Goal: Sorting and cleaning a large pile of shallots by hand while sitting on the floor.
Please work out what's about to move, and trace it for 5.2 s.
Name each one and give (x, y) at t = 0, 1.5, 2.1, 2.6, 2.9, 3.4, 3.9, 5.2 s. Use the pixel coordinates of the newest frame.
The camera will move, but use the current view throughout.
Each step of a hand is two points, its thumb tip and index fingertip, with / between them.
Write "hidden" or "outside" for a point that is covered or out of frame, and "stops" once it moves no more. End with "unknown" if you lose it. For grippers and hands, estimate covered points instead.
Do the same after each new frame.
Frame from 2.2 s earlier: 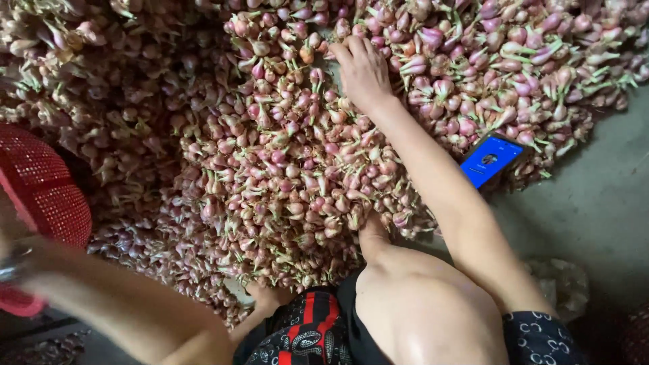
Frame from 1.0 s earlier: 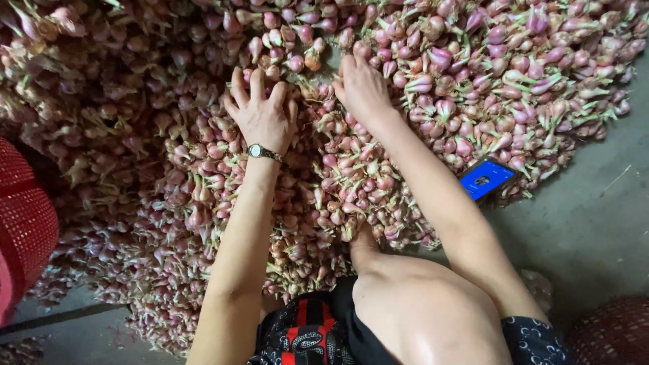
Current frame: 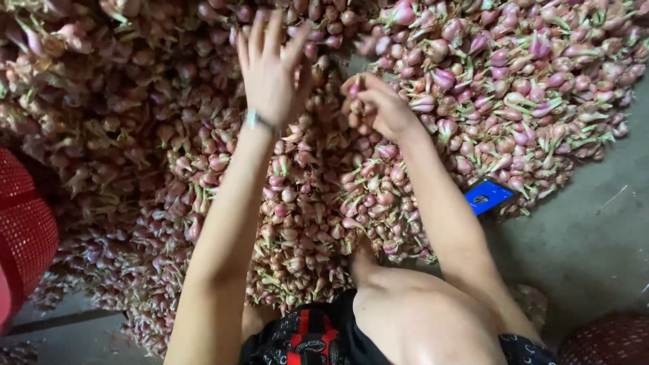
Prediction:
handful of small shallots: (358, 104) hidden (402, 131) (395, 173) (391, 196) (421, 171) (442, 187) (354, 164)
handful of pale sprouted shallots: hidden hidden (316, 171) (334, 189) hidden hidden hidden hidden
left hand: (303, 68)/(307, 28) (325, 174)/(319, 166) (287, 160)/(312, 144) (316, 166)/(343, 151) (328, 177)/(333, 161) (349, 120)/(352, 97) (329, 102)/(337, 102) (336, 129)/(362, 131)
right hand: (355, 87)/(344, 82) (376, 44)/(374, 38) (403, 116)/(390, 109) (343, 179)/(349, 162) (382, 176)/(375, 175) (416, 149)/(418, 150) (435, 163)/(436, 157) (373, 158)/(366, 151)

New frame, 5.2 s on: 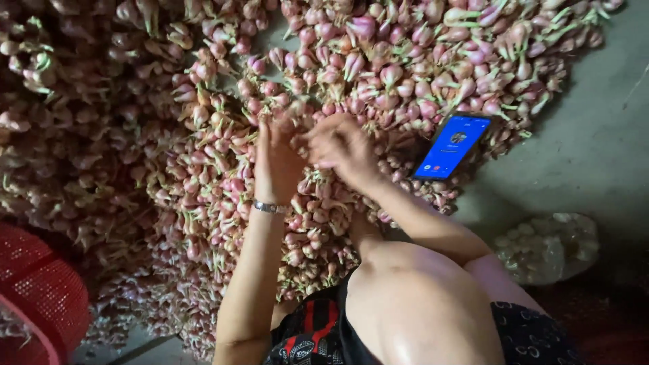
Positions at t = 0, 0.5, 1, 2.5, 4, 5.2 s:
handful of small shallots: (302, 145) (174, 180) hidden hidden hidden hidden
handful of small pink shallots: hidden hidden hidden hidden (324, 43) (380, 182)
left hand: (265, 118)/(299, 108) (138, 178)/(151, 149) outside (297, 137)/(286, 130) (274, 65)/(273, 51) (291, 146)/(284, 125)
right hand: (319, 132)/(312, 127) (340, 88)/(345, 79) (303, 63)/(323, 10) (327, 33)/(316, 5) (329, 43)/(307, 23) (359, 163)/(350, 160)

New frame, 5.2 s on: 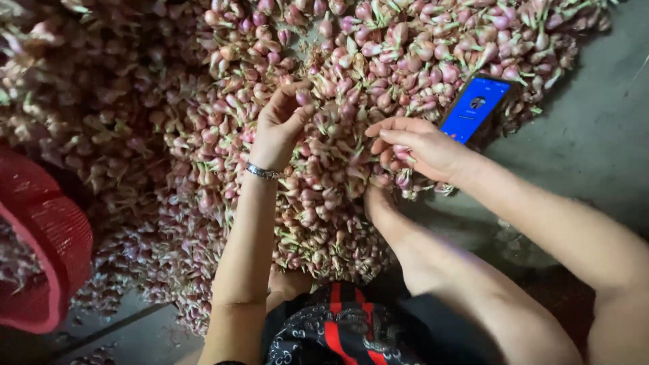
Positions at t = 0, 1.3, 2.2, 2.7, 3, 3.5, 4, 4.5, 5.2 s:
handful of small pink shallots: (401, 154) (382, 151) (372, 151) (391, 154) (381, 159) (377, 173) (377, 175) (388, 172) (386, 172)
handful of pink and white shallots: hidden hidden hidden hidden hidden hidden hidden (316, 137) (332, 144)
left hand: (314, 107)/(309, 86) (320, 77)/(329, 59) (363, 125)/(353, 115) (350, 69)/(353, 36) (289, 44)/(284, 42) (300, 79)/(292, 57) (307, 150)/(296, 138) (296, 102)/(326, 105) (307, 133)/(327, 99)
right hand: (381, 132)/(371, 130) (374, 123)/(371, 132) (373, 103)/(355, 118) (396, 125)/(376, 133) (373, 150)/(368, 140) (369, 139)/(363, 151) (366, 142)/(357, 157) (382, 140)/(371, 155) (369, 159)/(365, 149)

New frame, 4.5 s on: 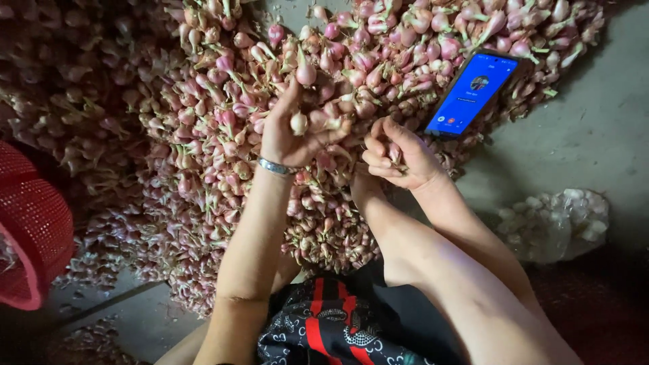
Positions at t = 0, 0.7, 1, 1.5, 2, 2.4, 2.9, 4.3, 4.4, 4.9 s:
handful of small pink shallots: (393, 155) (392, 155) (391, 150) (388, 140) (400, 145) hidden hidden (387, 127) stops
handful of pink and white shallots: (314, 114) (331, 122) (342, 141) (336, 139) (309, 128) hidden hidden hidden hidden hidden
left hand: (291, 73)/(327, 76) (303, 109)/(327, 69) (327, 116)/(337, 87) (305, 108)/(343, 89) (278, 115)/(312, 85) (229, 101)/(230, 90) (344, 55)/(340, 35) (294, 133)/(288, 112) (266, 107)/(259, 101) (344, 46)/(338, 45)
right hand: (388, 119)/(376, 135) (373, 140)/(369, 129) (338, 137)/(338, 113) (370, 104)/(361, 111) (395, 104)/(380, 101) (356, 134)/(353, 119) (346, 148)/(344, 124) (378, 90)/(359, 108) (383, 93)/(363, 101) (380, 100)/(365, 99)

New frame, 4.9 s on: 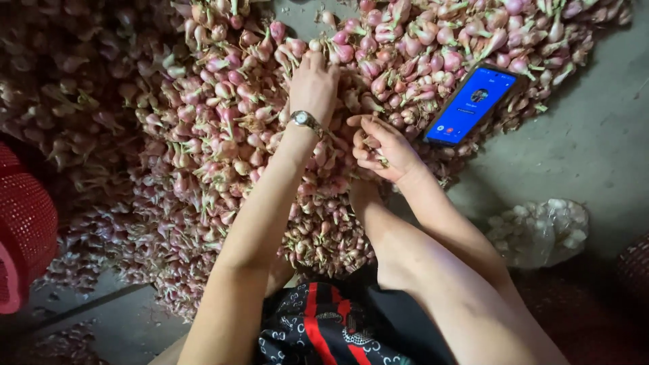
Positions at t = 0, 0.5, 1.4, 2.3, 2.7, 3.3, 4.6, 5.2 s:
handful of small pink shallots: (376, 151) (372, 150) (368, 150) (373, 160) (370, 166) (408, 148) (354, 112) (184, 140)
left hand: (333, 71)/(327, 69) (351, 105)/(348, 95) (368, 37)/(404, 8) (295, 67)/(309, 56) (383, 135)/(366, 134) (348, 35)/(355, 31) (320, 95)/(321, 56) (142, 114)/(142, 95)
right hand: (367, 123)/(352, 122) (367, 118)/(351, 124) (368, 124)/(355, 130) (372, 130)/(370, 148) (364, 120)/(369, 144) (411, 126)/(402, 135) (354, 75)/(334, 85) (338, 12)/outside

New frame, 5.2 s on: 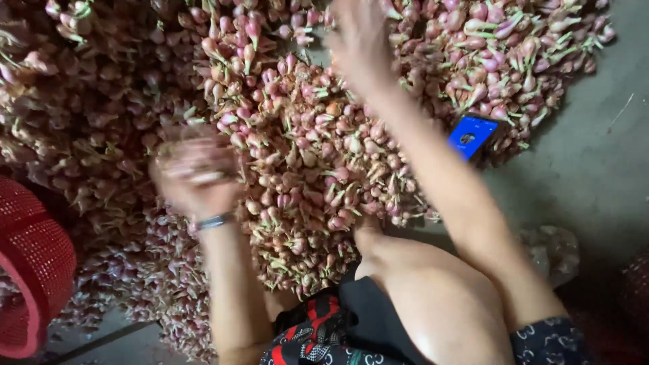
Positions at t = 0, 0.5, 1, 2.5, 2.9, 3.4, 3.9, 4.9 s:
right hand: (332, 42)/outside (357, 29)/(362, 16) (370, 41)/(355, 17) (327, 67)/(325, 52) (315, 56)/(315, 55) (303, 53)/(300, 43) (314, 8)/outside (376, 73)/(366, 77)

